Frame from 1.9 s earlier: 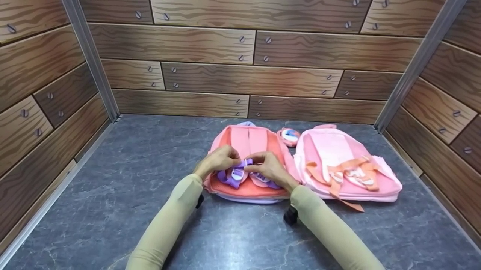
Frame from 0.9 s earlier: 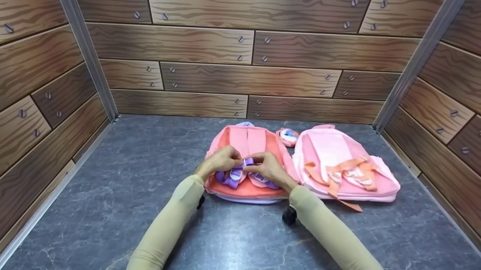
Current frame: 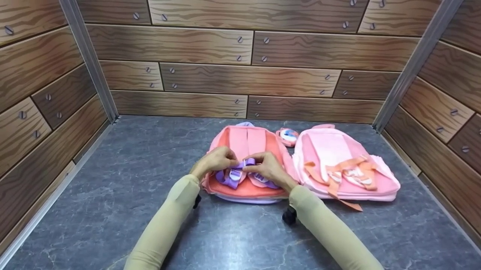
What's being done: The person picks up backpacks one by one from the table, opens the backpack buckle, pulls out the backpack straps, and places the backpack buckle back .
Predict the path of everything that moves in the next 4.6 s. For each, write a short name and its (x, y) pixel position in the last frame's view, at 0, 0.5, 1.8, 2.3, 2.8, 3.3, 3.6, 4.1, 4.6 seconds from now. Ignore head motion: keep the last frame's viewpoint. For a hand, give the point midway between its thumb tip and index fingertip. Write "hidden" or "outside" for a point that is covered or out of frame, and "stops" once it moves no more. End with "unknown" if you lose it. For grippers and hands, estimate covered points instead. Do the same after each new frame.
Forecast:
purple backpack strap: (243, 164) (242, 163) (245, 163) (244, 163) (246, 163) (245, 163) (246, 162) (246, 162) (251, 158)

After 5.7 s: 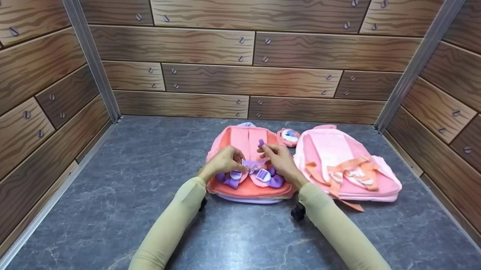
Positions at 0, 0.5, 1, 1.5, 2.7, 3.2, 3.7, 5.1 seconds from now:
small white strap buckle: (243, 163) (244, 161) (244, 160) (245, 160) (246, 161) (249, 159) (252, 157) (266, 153)
right hand: (268, 150) (274, 147) (273, 151) (263, 157) (255, 164) (254, 162) (256, 160) (271, 157)

